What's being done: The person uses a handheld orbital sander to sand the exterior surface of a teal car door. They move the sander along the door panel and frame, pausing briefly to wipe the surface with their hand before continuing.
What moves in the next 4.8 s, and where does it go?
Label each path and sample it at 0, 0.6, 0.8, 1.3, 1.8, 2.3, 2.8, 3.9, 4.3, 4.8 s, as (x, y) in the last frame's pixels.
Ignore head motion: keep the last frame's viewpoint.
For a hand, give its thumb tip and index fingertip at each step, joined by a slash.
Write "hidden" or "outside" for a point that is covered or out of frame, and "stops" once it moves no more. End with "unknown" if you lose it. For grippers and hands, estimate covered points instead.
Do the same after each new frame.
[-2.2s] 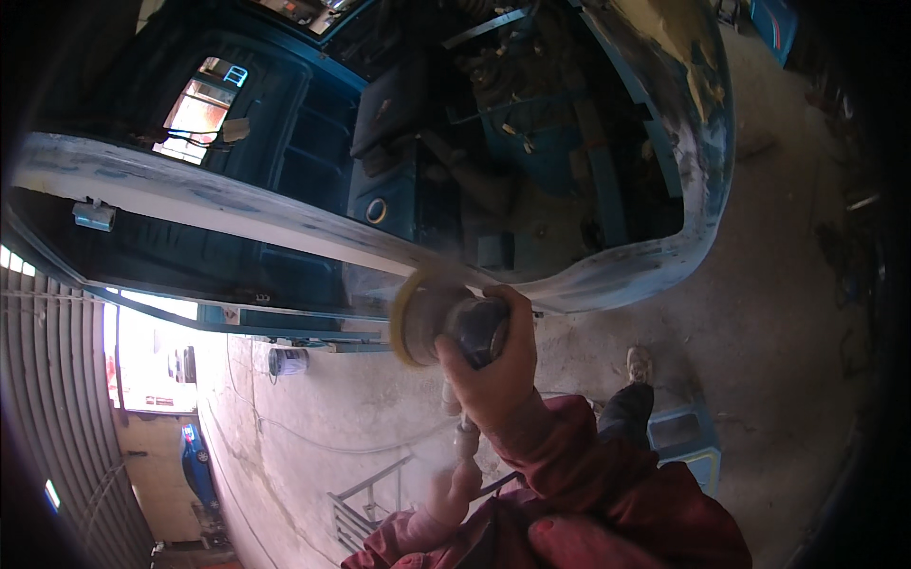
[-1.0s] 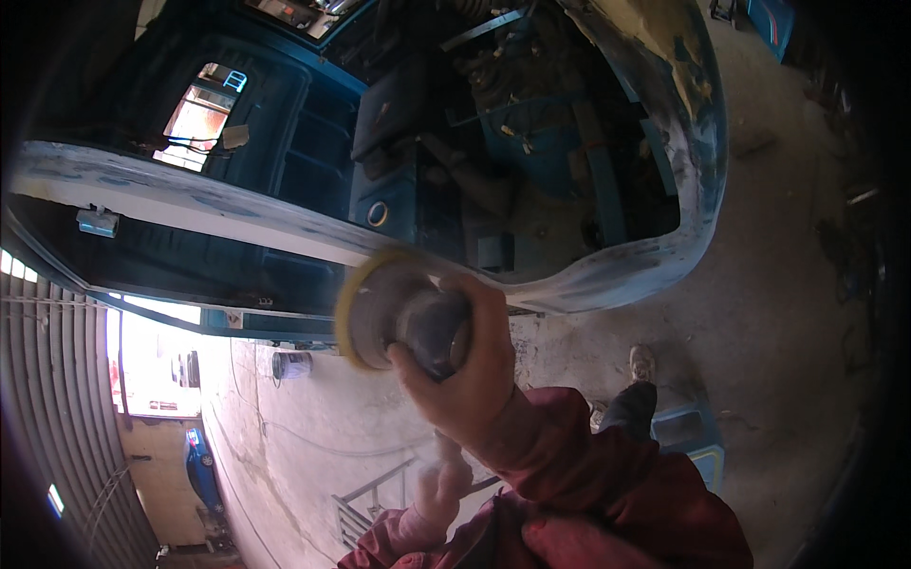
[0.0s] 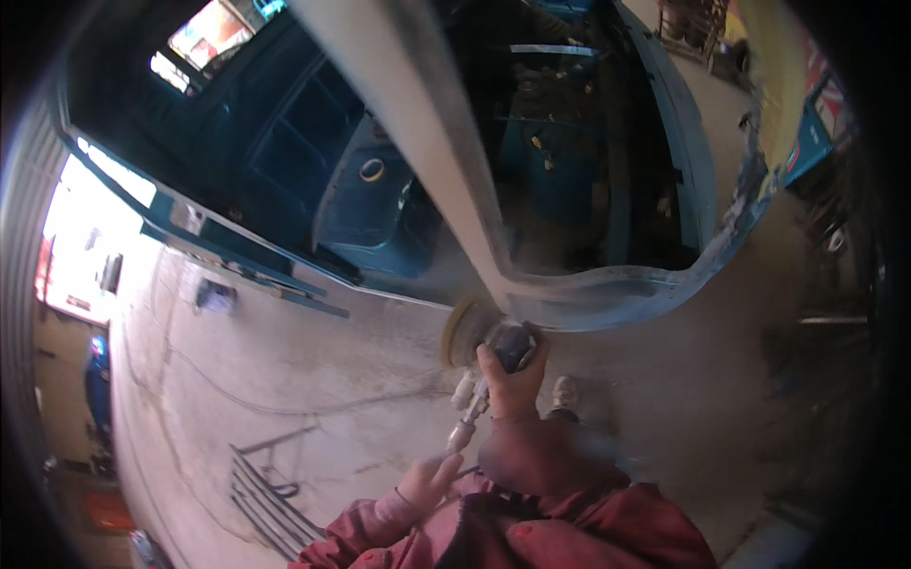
orbital sander with yellow pad: (487, 341) (491, 381) (472, 381) (442, 390) (426, 404) (427, 413) (416, 410) (421, 408) (417, 414) (408, 407)
left hand: (456, 457)/(453, 479) (474, 469)/(480, 489) (472, 463)/(480, 483) (466, 459)/(460, 473) (449, 471)/(438, 485) (451, 475)/(445, 490) (441, 469)/(436, 484) (439, 464)/(430, 481) (436, 467)/(427, 484) (431, 457)/(424, 472)
right hand: (481, 347)/(523, 323) (489, 388)/(519, 370) (462, 392)/(494, 365) (434, 410)/(460, 377) (448, 379)/(460, 331) (454, 216)/(470, 137) (488, 285)/(496, 229) (511, 338)/(521, 284) (512, 332)/(525, 280) (477, 200)/(531, 143)

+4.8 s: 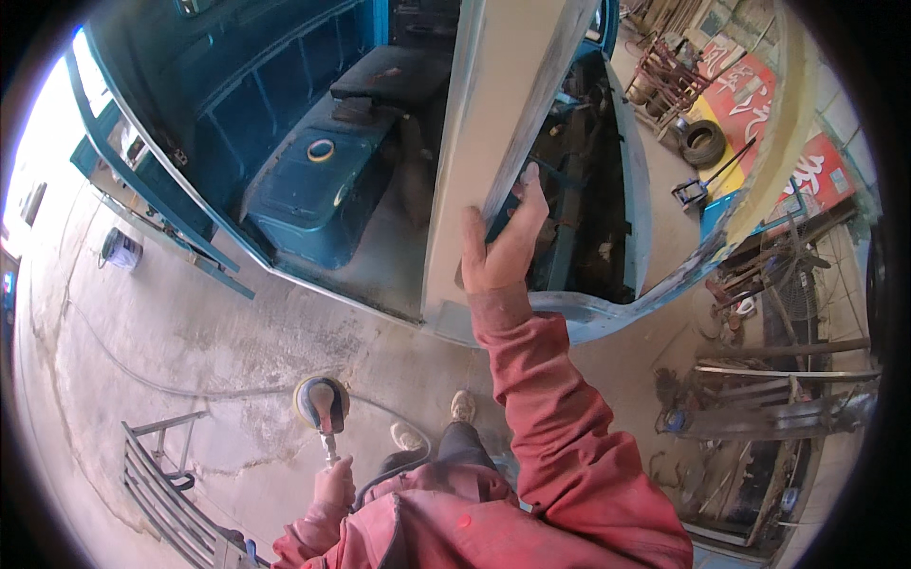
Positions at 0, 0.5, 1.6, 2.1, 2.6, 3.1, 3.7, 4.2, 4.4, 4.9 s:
orbital sander with yellow pad: (323, 404) (310, 374) (290, 272) (268, 286) (268, 276) (358, 308) (428, 331) (434, 301) (440, 288) (438, 282)
left hand: (346, 458)/(340, 473) (338, 428)/(329, 445) (260, 328)/(246, 335) (228, 337)/(221, 345) (231, 332)/(219, 338) (298, 351)/(292, 343) (360, 354)/(355, 336) (329, 293)/(322, 294) (330, 292)/(326, 296) (328, 296)/(319, 304)
right hand: (464, 209)/(532, 173) (510, 72)/(607, 47) (434, 193)/(487, 195) (417, 236)/(464, 254) (414, 218)/(470, 240) (377, 345)/(389, 335) (419, 331)/(440, 351) (421, 304)/(446, 335) (421, 288)/(457, 324) (418, 279)/(458, 316)

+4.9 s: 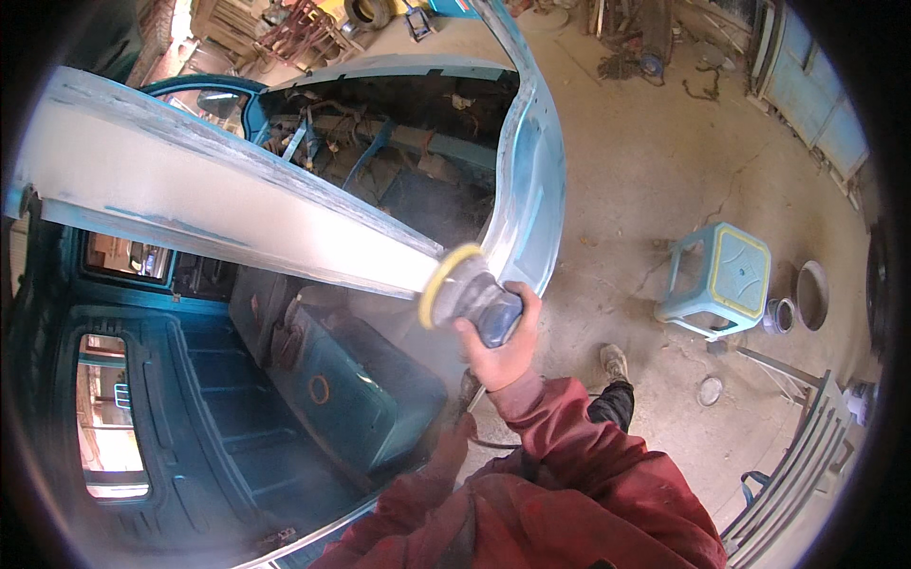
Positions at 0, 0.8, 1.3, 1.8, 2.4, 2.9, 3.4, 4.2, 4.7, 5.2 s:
orbital sander with yellow pad: (471, 296) (462, 275) (431, 260) (370, 194) (282, 129) (257, 136) (248, 149) (295, 134) (340, 181) (350, 204)
left hand: (467, 416)/(473, 427) (468, 399)/(475, 418) (460, 385)/(477, 406) (456, 362)/(480, 386) (444, 336)/(474, 364) (436, 343)/(473, 376) (447, 355)/(480, 383) (451, 350)/(483, 376) (459, 351)/(489, 376) (468, 362)/(489, 386)
right hand: (459, 320)/(510, 281) (433, 307)/(490, 254) (395, 298)/(445, 229) (308, 251)/(349, 132) (195, 211)/(184, 46) (188, 223)/(162, 57) (172, 228)/(130, 69) (225, 216)/(228, 54) (258, 241)/(271, 90) (276, 255)/(288, 118)

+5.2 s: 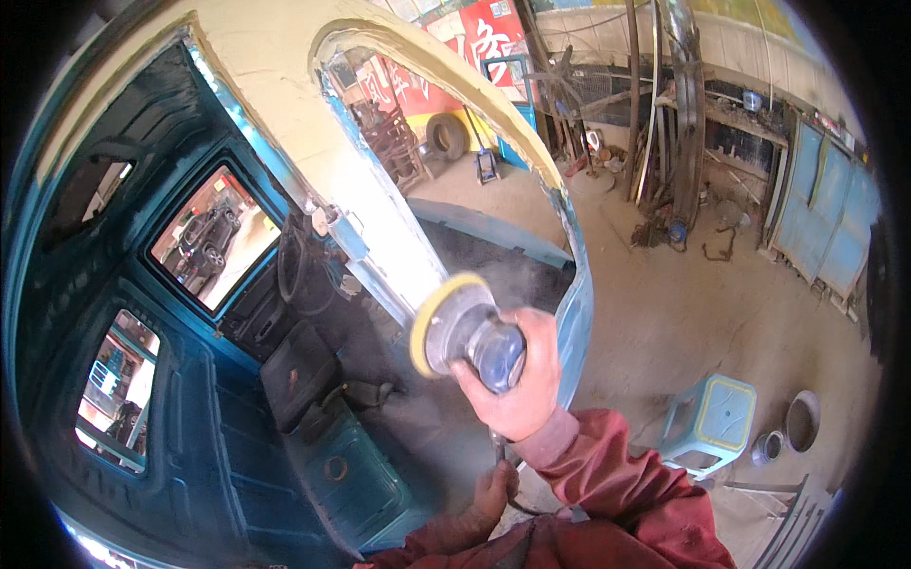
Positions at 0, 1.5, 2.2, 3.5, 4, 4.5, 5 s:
orbital sander with yellow pad: (468, 336) (434, 309) (478, 373) (449, 355) (446, 362) (459, 368) (461, 382)
left hand: (501, 459)/(511, 479) (497, 476)/(494, 483) (497, 496)/(494, 504) (490, 499)/(486, 506) (493, 492)/(487, 502) stops
right hand: (457, 355)/(503, 301) (451, 352)/(501, 301) (478, 386)/(521, 349) (471, 390)/(513, 353) (469, 397)/(512, 361) (478, 399)/(518, 364) (479, 409)/(519, 377)

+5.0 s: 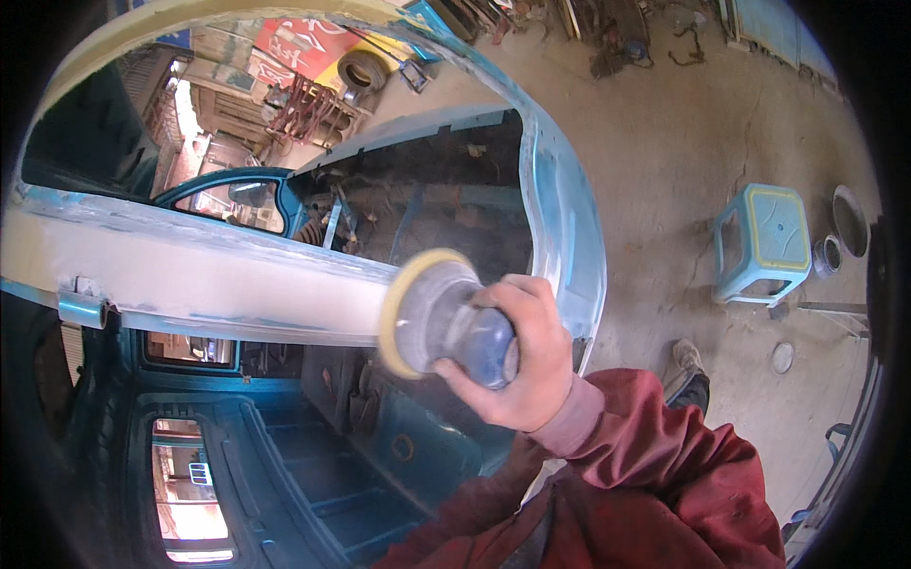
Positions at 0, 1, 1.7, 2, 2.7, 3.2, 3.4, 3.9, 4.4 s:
orbital sander with yellow pad: (448, 321) (461, 322) (511, 333) (465, 328) (518, 332) (503, 327) (457, 323) (494, 327) (510, 319)
right hand: (463, 365)/(493, 303) (473, 366)/(504, 307) (502, 356)/(539, 305) (478, 367)/(514, 310) (511, 352)/(549, 305) (497, 348)/(534, 293) (464, 361)/(499, 298) (494, 353)/(531, 300) (504, 344)/(541, 292)

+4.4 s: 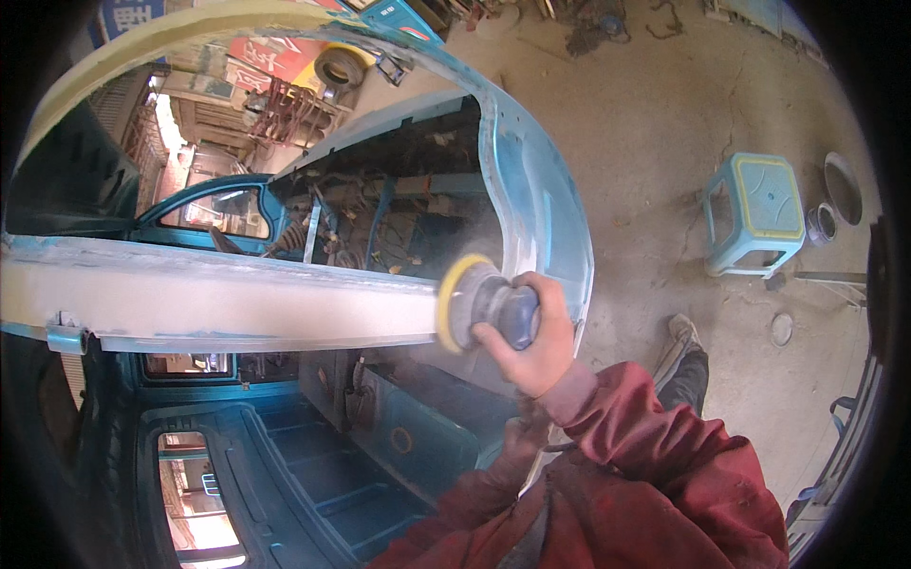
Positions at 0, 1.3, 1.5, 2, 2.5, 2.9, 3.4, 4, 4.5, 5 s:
orbital sander with yellow pad: (487, 307) (466, 331) (527, 318) (522, 318) (520, 323) (494, 328) (491, 329) (511, 324) (495, 324) (473, 320)
left hand: (547, 414)/(549, 420) (540, 401)/(540, 415) (547, 414)/(544, 429) (547, 415)/(543, 434) (546, 421)/(542, 440) (543, 413)/(540, 433) (543, 409)/(540, 430) (547, 416)/(544, 435) (547, 405)/(547, 423) (549, 395)/(549, 414)
right hand: (474, 335)/(509, 279) (481, 361)/(517, 313) (515, 332)/(554, 298) (511, 332)/(548, 295) (511, 337)/(547, 299) (494, 350)/(530, 303) (491, 350)/(525, 302) (502, 340)/(537, 293) (486, 344)/(520, 287) (461, 345)/(498, 284)

